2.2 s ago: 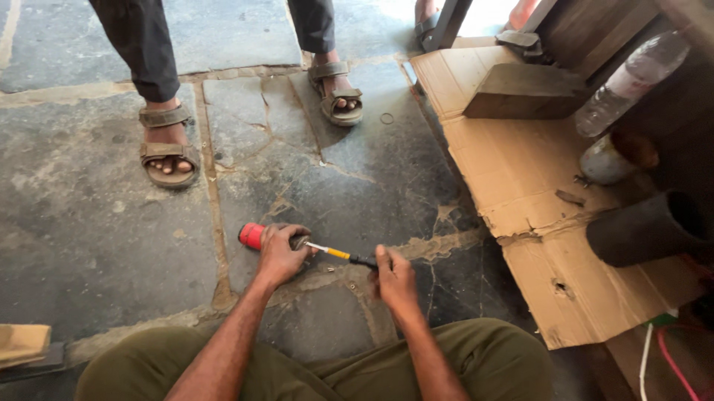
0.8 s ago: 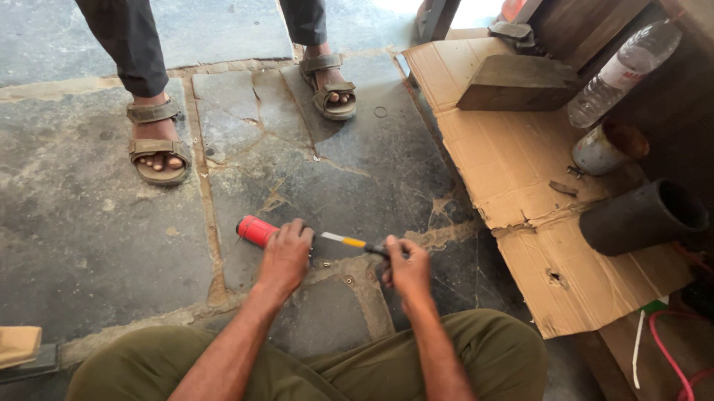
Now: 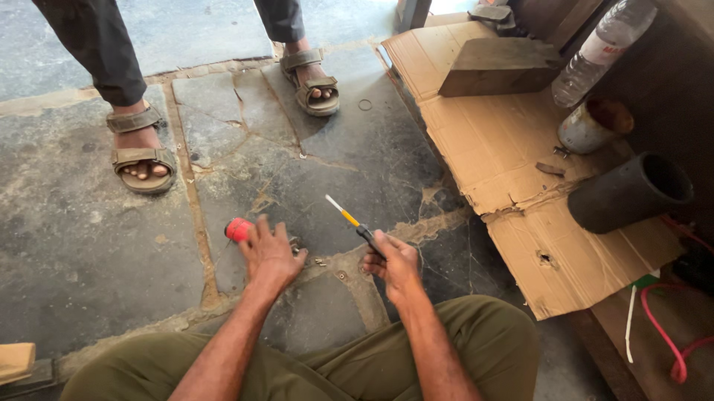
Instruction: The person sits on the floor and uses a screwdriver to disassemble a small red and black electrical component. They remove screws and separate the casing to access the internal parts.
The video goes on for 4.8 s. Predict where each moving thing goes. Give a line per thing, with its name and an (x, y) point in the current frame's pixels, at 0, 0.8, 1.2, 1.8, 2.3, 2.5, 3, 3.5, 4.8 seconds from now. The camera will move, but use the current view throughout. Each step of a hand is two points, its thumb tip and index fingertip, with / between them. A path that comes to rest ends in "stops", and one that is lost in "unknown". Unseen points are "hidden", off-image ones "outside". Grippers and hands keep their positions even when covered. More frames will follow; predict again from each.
red and black electrical component: (247, 233) (267, 222) (265, 228) (263, 214) (260, 213) (261, 213) (260, 216) (257, 216) (244, 233)
yellow and black screwdriver: (358, 226) (323, 250) (307, 262) (318, 264) (315, 249) (322, 258) (313, 250) (327, 260) (312, 240)
round perforated metal cover: hidden (270, 235) (276, 245) (282, 236) (285, 237) (285, 238) (287, 239) (285, 237) (276, 240)
left hand: (304, 253)/(279, 223) (246, 221)/(261, 214) (258, 219)/(256, 222) (268, 220)/(267, 211) (280, 221)/(267, 211) (280, 221)/(266, 212) (282, 223)/(262, 213) (278, 222)/(263, 215) (263, 222)/(260, 230)
right hand: (376, 234)/(370, 235) (331, 265)/(322, 249) (312, 278)/(310, 251) (326, 271)/(316, 251) (326, 267)/(323, 243) (327, 259)/(325, 239) (321, 272)/(316, 247) (323, 272)/(325, 247) (333, 251)/(334, 237)

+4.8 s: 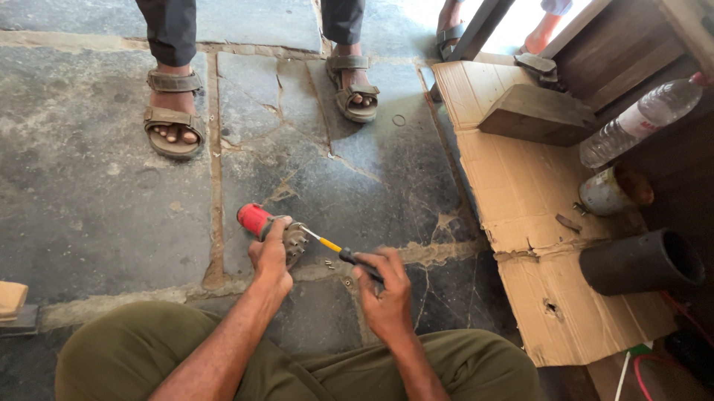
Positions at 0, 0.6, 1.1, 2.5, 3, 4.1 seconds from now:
yellow and black screwdriver: (340, 251) (340, 253) (344, 255) (350, 256) (349, 255) (359, 263)
round perforated metal cover: (293, 241) (292, 244) (294, 245) (298, 249) (296, 249) (304, 254)
left hand: (287, 220)/(279, 226) (288, 222)/(282, 230) (290, 224)/(283, 232) (294, 226)/(286, 234) (294, 227)/(287, 233) (304, 232)/(280, 239)
right hand: (360, 266)/(362, 252) (359, 267)/(361, 250) (366, 264)/(365, 253) (371, 261)/(373, 252) (371, 262)/(378, 244) (372, 278)/(378, 267)

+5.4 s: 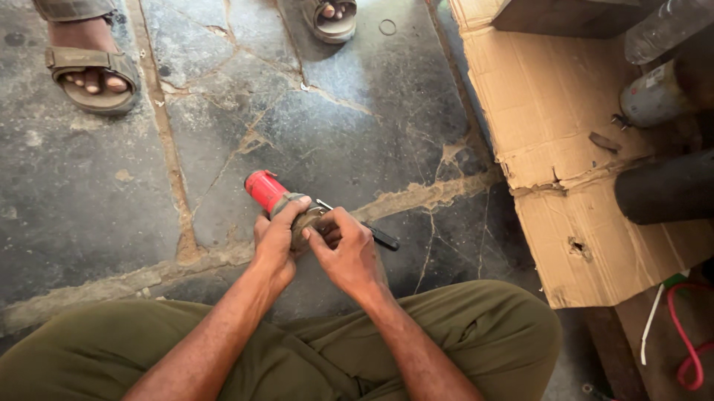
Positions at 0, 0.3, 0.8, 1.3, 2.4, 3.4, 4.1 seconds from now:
red and black electrical component: (277, 198) (276, 198) (270, 200) (272, 201) (289, 201) (283, 199) (293, 200)
round perforated metal cover: (309, 226) (309, 226) (320, 235) (321, 244) (326, 249) stops
small white disc: hidden hidden (284, 212) (272, 202) (311, 219) (310, 247) (301, 251)
dark shiny metal disc: hidden hidden hidden hidden hidden (286, 200) (311, 213)
left hand: (302, 200)/(289, 198) (300, 200)/(287, 200) (266, 182)/(254, 189) (241, 176)/(268, 179) (299, 192)/(277, 191) (259, 177)/(275, 177) (294, 186)/(278, 185)
right hand: (305, 231)/(320, 223) (307, 232)/(322, 226) (318, 236)/(333, 231) (322, 249)/(334, 231) (308, 234)/(322, 207) (311, 263)/(315, 234) (313, 226)/(319, 208)

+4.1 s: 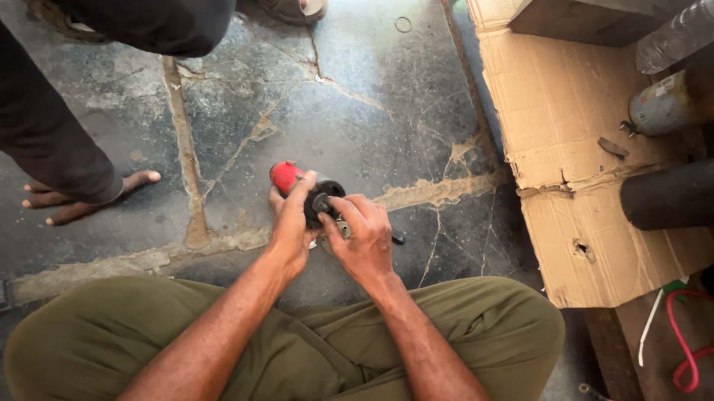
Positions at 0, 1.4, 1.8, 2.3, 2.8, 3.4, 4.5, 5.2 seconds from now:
red and black electrical component: (306, 190) (305, 195) (307, 190) (293, 183) (283, 174) (266, 172) (221, 167) (235, 171)
yellow and black screwdriver: (396, 239) (396, 239) (396, 239) (365, 217) (380, 183) (322, 232) (343, 209) (312, 211)
dark shiny metal disc: (322, 204) (307, 195) (310, 191) (294, 182) (283, 173) (266, 171) (219, 165) (235, 171)
left hand: (308, 176)/(291, 175) (284, 169)/(294, 172) (285, 165)/(301, 172) (265, 159)/(300, 166) (247, 158)/(290, 159) (228, 160)/(270, 156) (184, 162)/(231, 142) (199, 166)/(245, 149)
right hand: (324, 216)/(332, 199) (349, 224)/(351, 213) (338, 202)/(347, 185) (378, 230)/(380, 214) (391, 196)/(379, 183) (326, 245)/(322, 220) (378, 199)/(366, 203) (346, 209)/(337, 206)

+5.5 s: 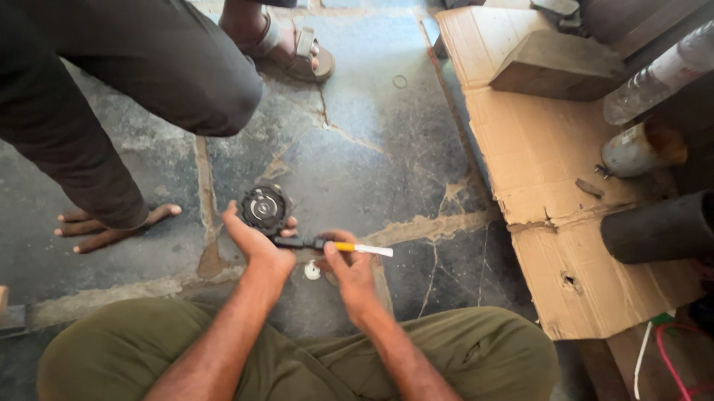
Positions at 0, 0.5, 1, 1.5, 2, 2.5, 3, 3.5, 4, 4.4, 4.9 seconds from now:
red and black electrical component: (263, 208) (285, 202) (283, 201) (276, 202) (283, 210) (290, 219) (296, 217) (290, 214) (318, 221) (299, 209) (315, 213)
yellow and black screwdriver: (331, 245) (346, 243) (331, 244) (335, 235) (331, 236) (351, 247) (372, 249) (367, 245) (370, 244) (352, 260) (380, 249)
dark shiny metal disc: (263, 207) (289, 203) (286, 202) (284, 209) (291, 216) (294, 223) (297, 221) (288, 216) (325, 236) (308, 254) (320, 263)
round white-centred diaphragm: hidden hidden hidden hidden hidden hidden hidden hidden hidden (300, 208) (317, 215)
left hand: (230, 201)/(269, 191) (260, 195)/(286, 183) (255, 191)/(280, 181) (250, 185)/(278, 182) (264, 194)/(286, 190) (273, 198)/(291, 199) (277, 193)/(305, 195) (267, 191)/(289, 190) (300, 200)/(324, 206) (268, 185)/(307, 193) (288, 191)/(317, 195)
right hand: (337, 240)/(329, 237) (337, 255)/(350, 232) (326, 268)/(330, 239) (323, 273)/(327, 241) (323, 283)/(326, 239) (339, 256)/(336, 237) (361, 252)/(343, 244) (355, 256)/(347, 250) (325, 246)/(334, 235) (323, 268)/(320, 251) (336, 242)/(349, 228)

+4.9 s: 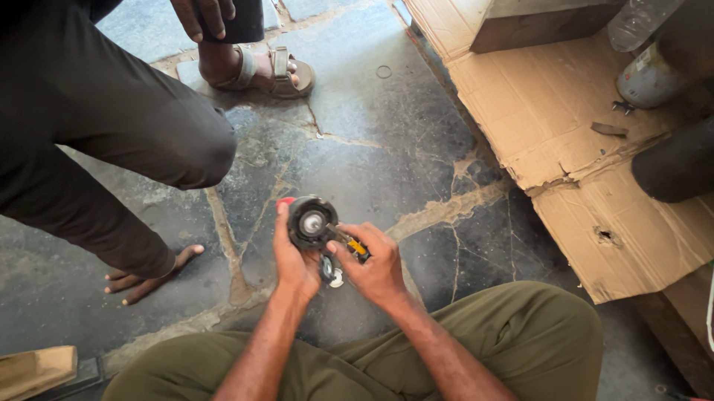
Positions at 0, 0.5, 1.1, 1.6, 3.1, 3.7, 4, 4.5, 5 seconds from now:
red and black electrical component: (310, 222) (326, 227) (311, 225) (309, 225) (320, 223) (324, 227) (329, 229) (294, 220) (286, 212)
yellow and black screwdriver: (356, 247) (364, 245) (395, 229) (392, 229) (404, 244) stops
dark shiny metal disc: (327, 267) (338, 278) (326, 269) (325, 269) (334, 271) (335, 280) (338, 277) (316, 260) (319, 252)
round white-centred diaphragm: (312, 223) (334, 231) (371, 218) (365, 225) hidden hidden hidden hidden hidden
small metal plunger: hidden hidden (311, 225) (309, 225) (325, 225) (338, 229) (345, 231) (363, 236) (348, 249)
left hand: (278, 208)/(308, 204) (303, 214)/(334, 212) (278, 210)/(312, 210) (276, 210)/(305, 209) (297, 210)/(325, 207) (316, 217)/(321, 216) (314, 213)/(325, 212) (264, 211)/(298, 205) (250, 209)/(288, 191)
right hand: (333, 245)/(342, 228) (341, 236)/(347, 233) (379, 219)/(375, 225) (372, 226)/(368, 229) (338, 234)/(342, 222) (341, 242)/(339, 230) (343, 236)/(347, 221) (363, 240)/(367, 230) (349, 254)/(356, 248)

